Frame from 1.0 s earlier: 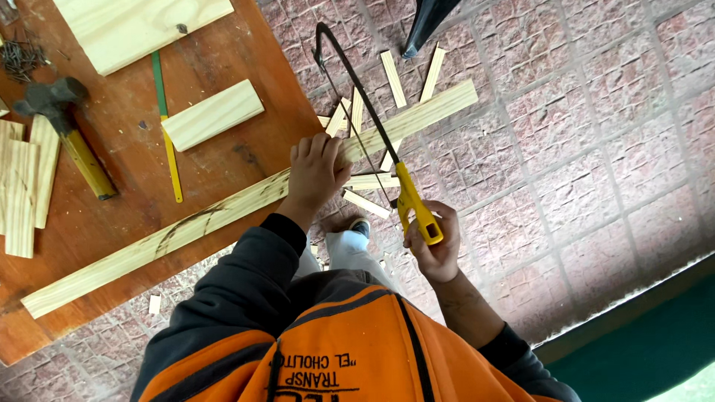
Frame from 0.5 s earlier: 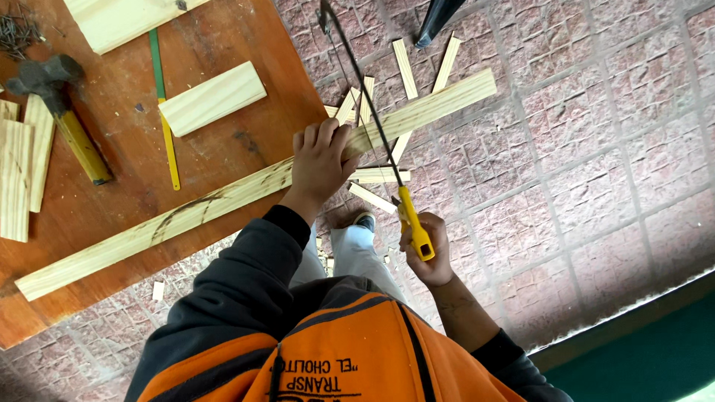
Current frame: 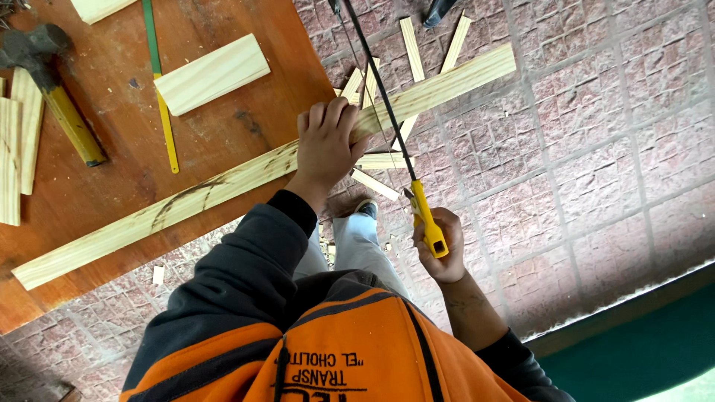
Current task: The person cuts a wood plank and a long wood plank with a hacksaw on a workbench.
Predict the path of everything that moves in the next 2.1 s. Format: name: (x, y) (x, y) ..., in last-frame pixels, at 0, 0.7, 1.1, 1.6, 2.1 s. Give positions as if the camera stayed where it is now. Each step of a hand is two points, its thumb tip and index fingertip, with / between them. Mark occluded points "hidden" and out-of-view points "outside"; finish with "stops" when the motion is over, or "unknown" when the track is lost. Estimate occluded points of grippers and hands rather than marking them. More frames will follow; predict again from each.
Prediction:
hacksaw with yellow handle: (394, 125) (399, 123) (387, 90) (393, 93) (392, 98)
right hand: (417, 243)/(429, 216) (422, 220)/(429, 207) (412, 191)/(418, 177) (419, 192)/(425, 177) (417, 195)/(424, 181)

